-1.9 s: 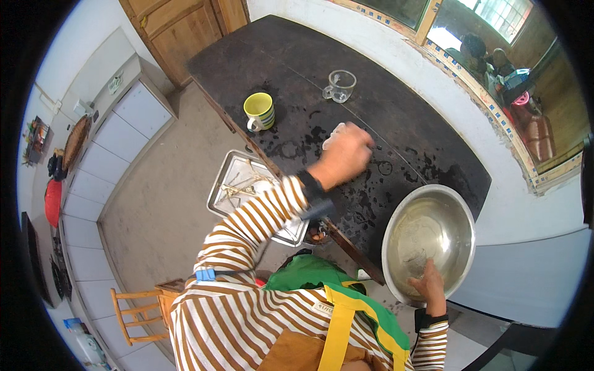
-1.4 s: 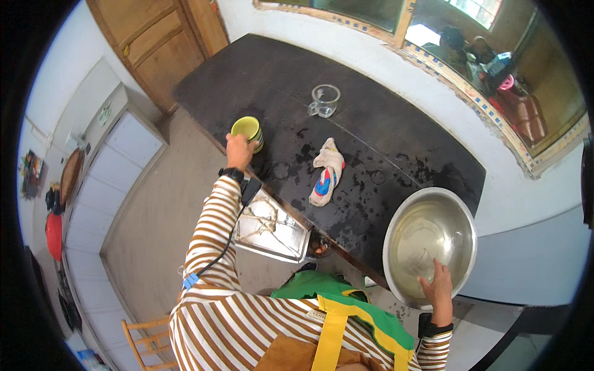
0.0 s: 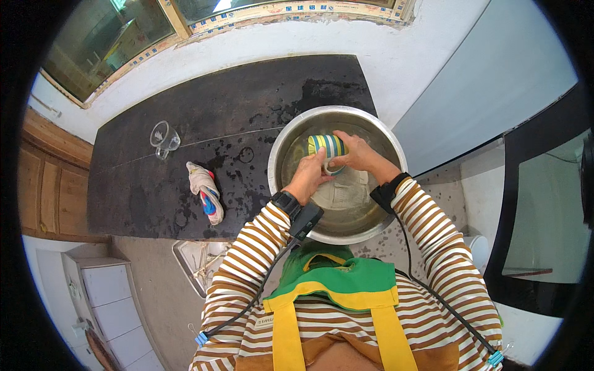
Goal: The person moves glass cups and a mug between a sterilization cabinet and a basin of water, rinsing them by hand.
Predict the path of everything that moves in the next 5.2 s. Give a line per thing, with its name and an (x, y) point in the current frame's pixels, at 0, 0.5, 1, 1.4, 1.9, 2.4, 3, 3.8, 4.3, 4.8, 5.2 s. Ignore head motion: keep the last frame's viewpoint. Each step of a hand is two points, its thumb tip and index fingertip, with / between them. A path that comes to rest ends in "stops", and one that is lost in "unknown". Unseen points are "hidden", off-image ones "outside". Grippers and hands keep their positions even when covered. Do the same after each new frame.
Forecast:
yellow-green striped mug: (327, 148) (328, 149) (343, 154) (342, 160) (346, 160) (331, 161) (336, 163) (336, 161) (360, 153) (374, 147) (378, 131)
clear glass cup with handle: (165, 139) (165, 139) (165, 139) (165, 139) (165, 139) (165, 139) (171, 134) (175, 121) (305, 147) (323, 157) (320, 166)
left hand: (322, 148)/(330, 154) (322, 158)/(325, 157) (317, 154)/(317, 153) (340, 153)/(328, 146) (336, 151)/(336, 151) (182, 138)/(184, 140) (170, 145)/(170, 148) (164, 138)/(172, 142) (288, 164)/(282, 160) (308, 164)/(298, 164) (310, 152)/(302, 162)
right hand: (332, 166)/(336, 132) (339, 169)/(343, 154) (353, 149)/(359, 153) (358, 139)/(360, 150) (361, 132)/(366, 143) (341, 154)/(353, 150) (347, 184)/(354, 181) (343, 165)/(353, 165) (369, 157)/(377, 165) (370, 159)/(383, 160) (367, 154)/(377, 150)

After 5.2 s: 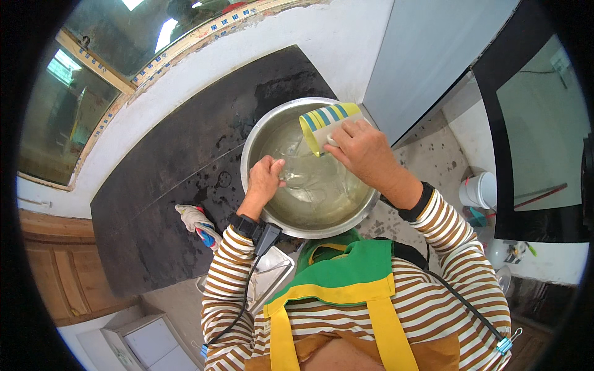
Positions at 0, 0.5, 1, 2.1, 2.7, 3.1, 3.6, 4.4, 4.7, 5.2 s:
yellow-green striped mug: (328, 126) (337, 127) (341, 127) (371, 130) (412, 165) (452, 272) (468, 318) (514, 271) (532, 231) (548, 165)
clear glass cup with handle: (296, 170) (299, 166) (298, 164) (268, 164) (287, 150) (374, 211) (419, 219) (427, 220) (429, 221) (439, 200)
left hand: (281, 160)/(277, 172) (283, 160)/(287, 162) (285, 173)/(287, 177) (306, 165)/(302, 166) (299, 169)/(295, 165) (387, 222)/(376, 231) (426, 216)/(421, 211) (412, 221)/(402, 218) (431, 208)/(422, 209) (439, 187)/(431, 189)
right hand: (331, 149)/(340, 140) (338, 145)/(349, 137) (339, 148)/(349, 140) (361, 161)/(366, 158) (375, 182)/(381, 178) (438, 268)/(442, 266) (463, 316)/(462, 321) (508, 273)/(510, 275) (527, 240)/(531, 238) (543, 174)/(544, 175)

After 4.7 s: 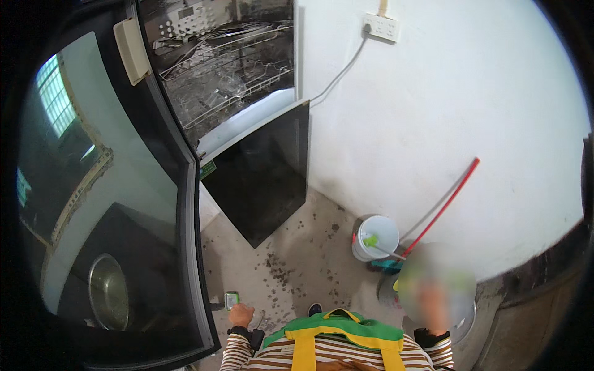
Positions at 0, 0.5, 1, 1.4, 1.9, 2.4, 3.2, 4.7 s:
yellow-green striped mug: (396, 295) (388, 194) (308, 83) (248, 65) (233, 63) stops
clear glass cup with handle: (257, 320) (259, 298) (263, 286) (265, 277) (256, 277) (256, 272) (265, 230) (244, 67)
left hand: (252, 308)/(244, 311) (252, 286)/(245, 290) (258, 288)/(256, 295) (252, 273)/(250, 279) (249, 267)/(248, 274) (249, 261)/(248, 269) (254, 223)/(253, 231) (245, 157)/(246, 160)
right hand: (419, 293)/(425, 287) (398, 198)/(403, 197) (325, 84)/(328, 85) (254, 62)/(257, 60) (233, 60)/(234, 56) (239, 63)/(237, 59) (260, 99)/(251, 93) (240, 67)/(242, 61)

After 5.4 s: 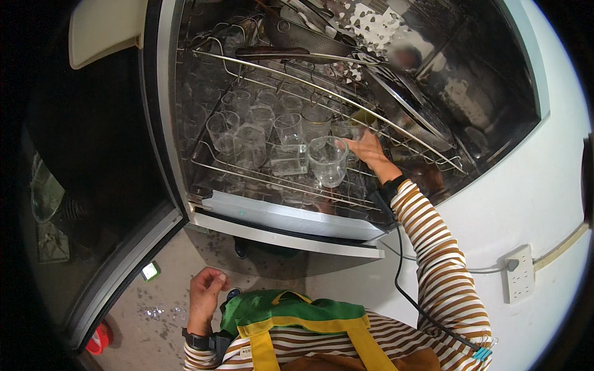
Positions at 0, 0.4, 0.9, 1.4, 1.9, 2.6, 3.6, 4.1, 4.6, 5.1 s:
clear ribbed glass tumbler: hidden hidden hidden hidden hidden hidden (41, 205) (41, 205) (48, 197) (32, 160)
left hand: (223, 276)/(223, 277) (220, 280)/(220, 281) (215, 284)/(216, 286) (202, 306)/(204, 306) outside unknown
right hand: (337, 143)/(356, 126) (336, 146)/(357, 127) (346, 148)/(351, 135) (359, 228)/(357, 205) (279, 294)/(270, 281) (186, 349)/(177, 336) (148, 332)/(151, 324) (148, 354)/(156, 351) outside (129, 366)/(138, 366)

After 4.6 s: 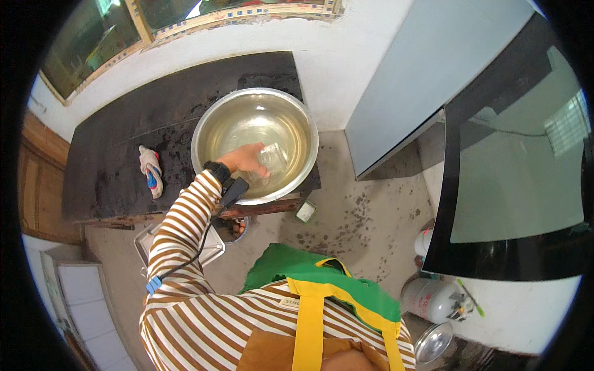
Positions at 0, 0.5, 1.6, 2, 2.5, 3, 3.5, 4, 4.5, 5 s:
clear ribbed glass tumbler: (269, 159) (251, 109) (407, 272) (457, 306) (504, 228) (519, 146) (499, 87) (482, 82) (490, 86) (493, 88)
left hand: (266, 173)/(263, 149) (257, 126)/(251, 108) (398, 264)/(390, 266) (455, 291)/(446, 295) (442, 222)/(439, 228) (388, 216)/(386, 217) (422, 207)/(420, 206) (421, 212)/(420, 213) (415, 223)/(413, 224) (372, 282)/(366, 273)
right hand: (376, 306)/(379, 301) (374, 296)/(379, 290) (421, 306)/(432, 291) (447, 307)/(467, 291) (491, 236)/(506, 221) (512, 153)/(517, 141) (495, 95)/(501, 83) (481, 90)/(481, 79) (487, 93)/(492, 80) (477, 136)/(478, 127)

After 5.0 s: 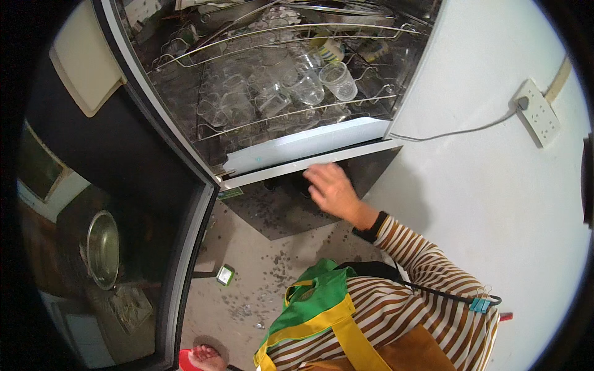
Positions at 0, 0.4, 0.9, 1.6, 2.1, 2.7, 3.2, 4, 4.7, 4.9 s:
black lower cabinet door: (302, 192) (302, 189) (308, 206) (296, 237) (292, 259) (302, 254) (269, 272) (258, 274) (279, 323) (262, 299)
upper cabinet door with glass window: (102, 227) (102, 227) (102, 227) (102, 227) (102, 227) (102, 227) (102, 227) (77, 266) (179, 288) (227, 284)
left hand: (191, 355)/(192, 346) (159, 359)/(159, 347) (165, 356)/(167, 346) (213, 349)/(225, 344) (229, 349)/(243, 345) outside outside/(136, 358) outside/(167, 367) outside outside
right hand: (314, 189)/(309, 175) (346, 169)/(350, 148) (352, 188)/(358, 170) (378, 265)/(382, 249) (362, 299)/(367, 288) (358, 299)/(360, 291) (298, 343)/(302, 333) (261, 352)/(264, 341) (293, 359)/(279, 341) (303, 356)/(292, 331)

